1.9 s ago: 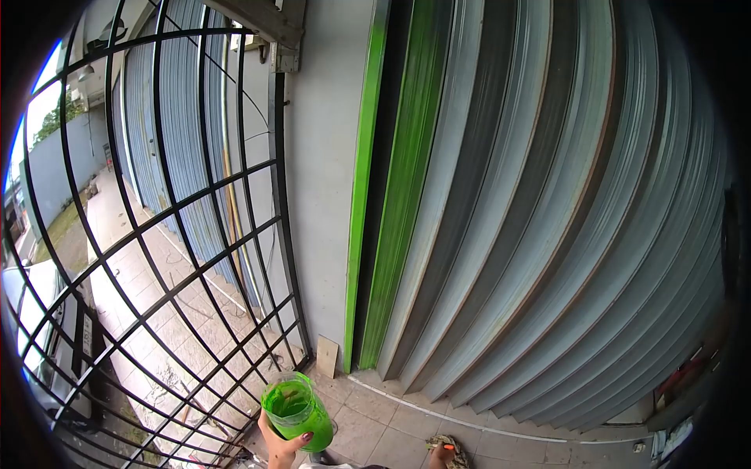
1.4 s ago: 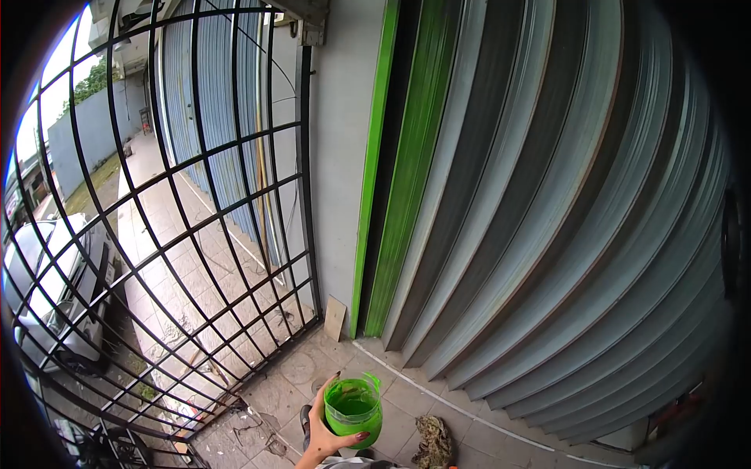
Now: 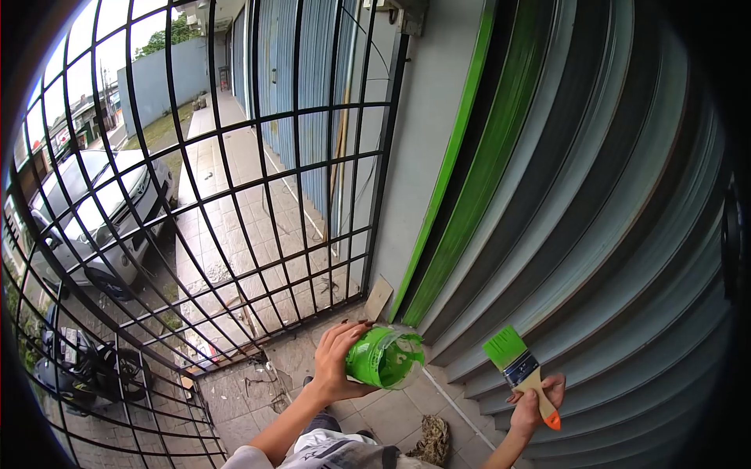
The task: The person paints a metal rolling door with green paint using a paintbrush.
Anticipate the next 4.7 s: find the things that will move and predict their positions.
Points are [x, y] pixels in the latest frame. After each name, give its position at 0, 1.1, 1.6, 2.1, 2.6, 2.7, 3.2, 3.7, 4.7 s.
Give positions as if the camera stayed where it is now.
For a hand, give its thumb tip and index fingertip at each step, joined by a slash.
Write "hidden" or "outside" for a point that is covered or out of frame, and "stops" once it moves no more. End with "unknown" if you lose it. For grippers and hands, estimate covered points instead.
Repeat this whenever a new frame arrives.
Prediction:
clear plastic jar of green paint: [384, 358] [388, 366] [361, 335] [330, 259] [349, 260] [353, 266] [360, 310] [359, 326] [357, 329]
wooden paintbrush with orange tip: [523, 375] [431, 367] [412, 341] [343, 252] [363, 259] [369, 268] [374, 321] [381, 332] [381, 327]
left hand: [384, 377]/[361, 333] [390, 382]/[370, 346] [371, 365]/[344, 299] [334, 286]/[324, 228] [352, 279]/[347, 241] [355, 284]/[350, 250] [364, 318]/[358, 301] [361, 335]/[359, 318] [358, 338]/[357, 319]
right hand: [532, 390]/[543, 379] [408, 372]/[423, 365] [416, 354]/[418, 333] [347, 276]/[337, 253] [356, 271]/[360, 261] [365, 276]/[366, 271] [375, 325]/[375, 325] [380, 333]/[380, 332] [379, 325]/[381, 324]

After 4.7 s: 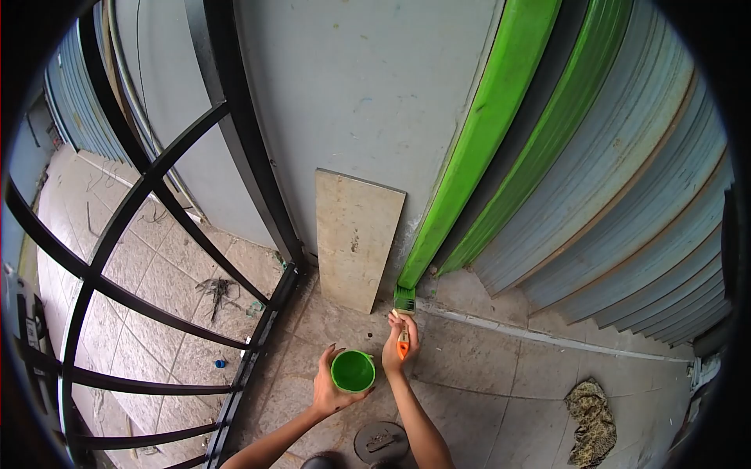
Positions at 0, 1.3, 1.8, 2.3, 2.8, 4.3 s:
wooden paintbrush with orange tip: [404, 320] [411, 319] [414, 316] [419, 310] [416, 314] [458, 263]
right hand: [397, 321]/[399, 314] [406, 319]/[405, 312] [410, 317]/[409, 310] [416, 312]/[413, 304] [413, 315]/[412, 308] [455, 264]/[450, 256]

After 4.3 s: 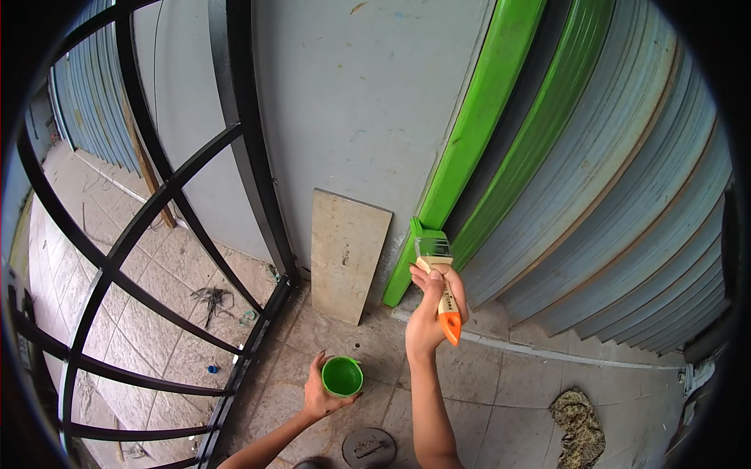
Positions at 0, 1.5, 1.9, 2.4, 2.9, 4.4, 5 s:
wooden paintbrush with orange tip: [437, 272] [472, 235] [430, 279] [431, 279] [412, 296] [394, 321] [387, 336]
right hand: [434, 273]/[429, 266] [480, 241]/[474, 227] [423, 289]/[421, 282] [432, 277]/[426, 270] [408, 308]/[406, 302] [391, 320]/[389, 317] [386, 337]/[383, 334]

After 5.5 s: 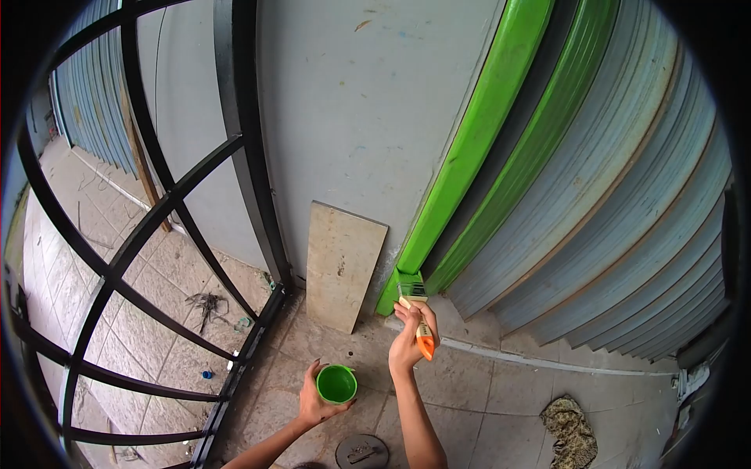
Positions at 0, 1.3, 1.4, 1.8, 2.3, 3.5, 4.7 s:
wooden paintbrush with orange tip: [415, 308] [451, 248] [426, 284] [430, 258] [457, 257] [530, 84] [434, 318]
right hand: [414, 308]/[411, 300] [441, 257]/[441, 250] [417, 292]/[419, 286] [425, 278]/[438, 248] [464, 278]/[453, 265] [525, 121]/[533, 115] [439, 337]/[434, 321]

